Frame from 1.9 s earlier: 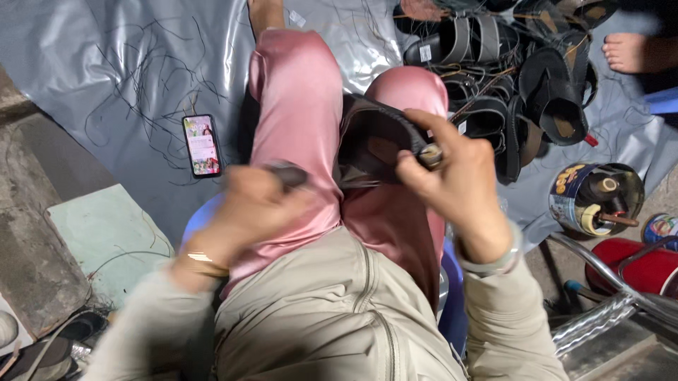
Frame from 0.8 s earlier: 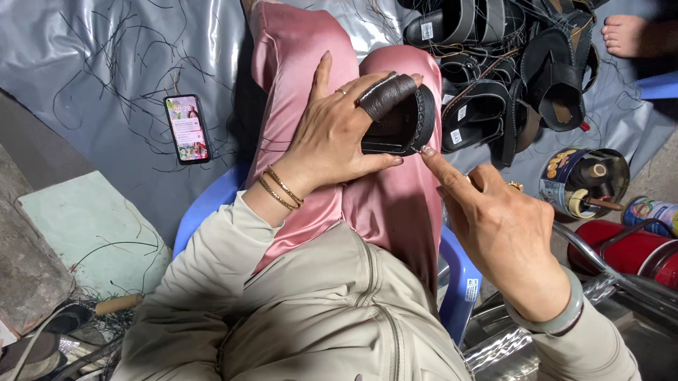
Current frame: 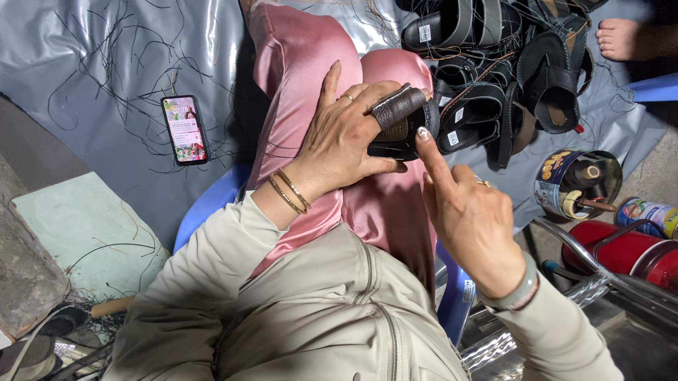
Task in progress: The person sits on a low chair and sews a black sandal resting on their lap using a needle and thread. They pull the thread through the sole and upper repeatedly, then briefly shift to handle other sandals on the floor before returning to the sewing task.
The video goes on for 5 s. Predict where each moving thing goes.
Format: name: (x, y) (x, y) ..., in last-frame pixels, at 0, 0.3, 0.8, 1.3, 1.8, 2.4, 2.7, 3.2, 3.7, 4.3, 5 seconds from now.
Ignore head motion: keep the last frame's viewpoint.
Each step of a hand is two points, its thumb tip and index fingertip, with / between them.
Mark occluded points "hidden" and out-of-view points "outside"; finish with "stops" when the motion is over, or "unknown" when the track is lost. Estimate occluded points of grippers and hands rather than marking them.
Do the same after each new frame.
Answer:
black sandal with stitched edge: (400, 131) (400, 133) (404, 137) (402, 127) (387, 138) stops
wooden-handled sewing awl: (432, 184) (431, 190) (428, 190) (461, 206) (462, 226) (448, 194) (443, 212) (474, 203) (499, 196) (482, 223) (422, 177)
black sewing thread: hidden hidden (295, 150) (431, 186) (350, 149) (342, 136) (328, 123) (328, 123) (351, 129) (379, 136) (334, 149)
left hand: (403, 173)/(401, 113) (395, 187)/(378, 136) (387, 166)/(387, 161) (403, 177)/(383, 157) (305, 81)/(298, 106) (238, 85)/(230, 71) (365, 176)/(361, 176) (385, 200)/(392, 181) (344, 165)/(364, 169) (318, 0)/(314, 13) (260, 128)/(241, 146)
right hand: (423, 185)/(426, 138) (418, 198)/(430, 155) (424, 197)/(426, 158) (481, 234)/(470, 188) (473, 227)/(461, 230) (416, 186)/(427, 186) (430, 196)/(425, 198) (442, 225)/(427, 198) (498, 183)/(497, 154) (497, 198)/(485, 220) (441, 207)/(427, 167)

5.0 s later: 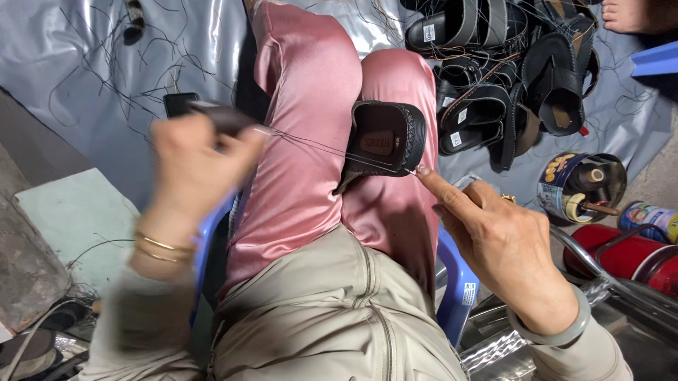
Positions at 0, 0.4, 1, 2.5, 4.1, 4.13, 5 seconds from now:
black sandal with stitched edge: (383, 140) (398, 144) (403, 138) (403, 144) (392, 132) stops
wooden-handled sewing awl: (422, 180) (426, 177) (424, 182) (459, 220) (529, 194) (518, 189) (429, 170)
black sewing thread: (334, 150) (285, 130) (285, 130) (334, 95) (322, 106) (322, 107) (349, 156)
left hand: (259, 128)/(240, 145) (402, 189)/(409, 105) (392, 184)/(370, 138) (378, 162)/(355, 154) (412, 185)/(400, 161) (400, 178)/(397, 157) (327, 122)/(290, 143)
right hand: (440, 210)/(427, 170) (445, 208)/(430, 166) (427, 204)/(436, 185) (425, 204)/(440, 190) (507, 181)/(507, 190) (500, 182)/(507, 177) (461, 200)/(435, 156)

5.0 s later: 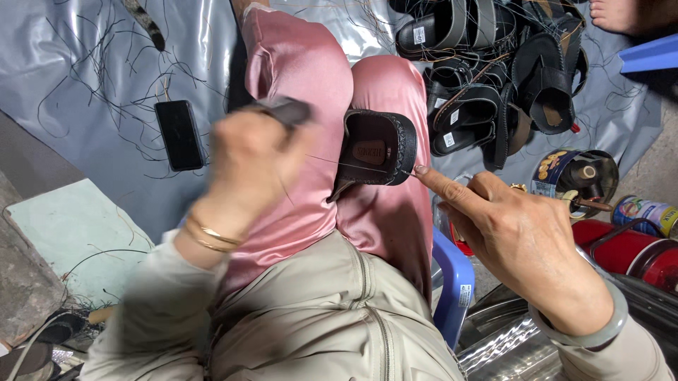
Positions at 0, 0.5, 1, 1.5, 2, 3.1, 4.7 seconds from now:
black sandal with stitched edge: (375, 148) (375, 148) (378, 178) (378, 169) stops
wooden-handled sewing awl: (417, 177) (408, 178) (406, 196) (404, 212) (410, 218) (438, 236) (510, 217)
black sewing thread: (339, 163) (315, 157) (265, 166) (285, 181) (277, 179) (306, 150) (418, 199)
left hand: (315, 132)/(278, 153) (292, 220)/(295, 201) (371, 216)/(379, 154) (365, 246)/(347, 239) (374, 209)/(368, 195) (366, 216)/(360, 215) (394, 224)/(370, 203)
right hand: (450, 206)/(422, 164) (445, 213)/(415, 165) (411, 230)/(416, 210) (415, 234)/(416, 214) (406, 229)/(408, 197) (410, 229)/(406, 229) (496, 207)/(495, 212)

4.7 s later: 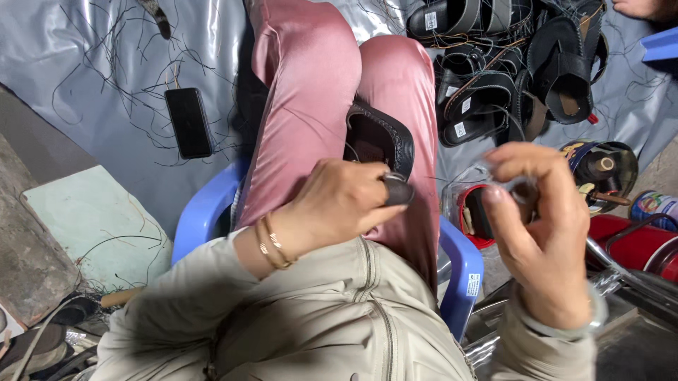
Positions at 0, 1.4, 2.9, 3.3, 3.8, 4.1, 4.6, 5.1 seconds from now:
black sandal with stitched edge: (379, 142) (379, 142) (379, 142) (379, 142) (379, 142) (379, 142) (384, 156) (372, 140)
wooden-handled sewing awl: (519, 193) (413, 188) (456, 215) (631, 194) (470, 185) (464, 224) (443, 161) (443, 233)
black sewing thread: (424, 178) (382, 183) (315, 106) (367, 176) (351, 117) (331, 123) hidden hidden
left hand: (398, 203)/(374, 182) (371, 171)/(370, 167) (375, 197)/(390, 168) (332, 171)/(332, 149) outside/(280, 4) outside/(230, 8) (377, 186)/(394, 137) (359, 227)/(345, 215)
right hand: (504, 183)/(503, 188) (415, 204)/(434, 201) (431, 209)/(422, 215) (611, 178)/(627, 144) (455, 186)/(455, 193) (483, 188)/(488, 214) (411, 158)/(406, 133) (405, 228)/(404, 224)

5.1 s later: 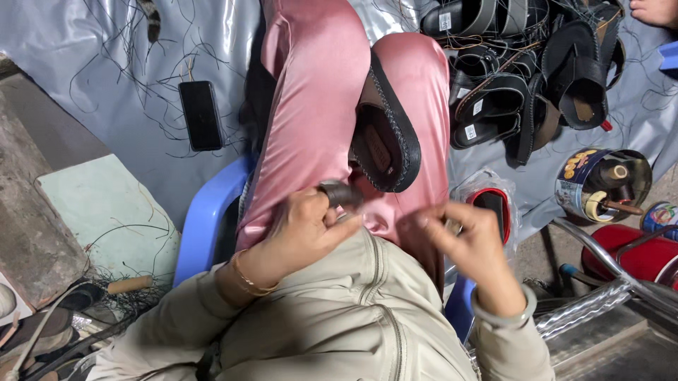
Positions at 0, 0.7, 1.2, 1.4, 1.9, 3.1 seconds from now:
wooden-handled sewing awl: (451, 228) (456, 170) (459, 164) (453, 156) (424, 184) (420, 183)
black sewing thread: hidden (318, 182) (345, 181) (357, 181) (284, 155) (290, 158)
left hand: (367, 218)/(353, 206) (210, 187)/(211, 182) unknown
right hand: (413, 222)/(412, 218) (430, 163)/(436, 125) (428, 160)/(433, 123) (429, 166)/(440, 130) (448, 217)/(432, 178) (429, 208)/(433, 195)

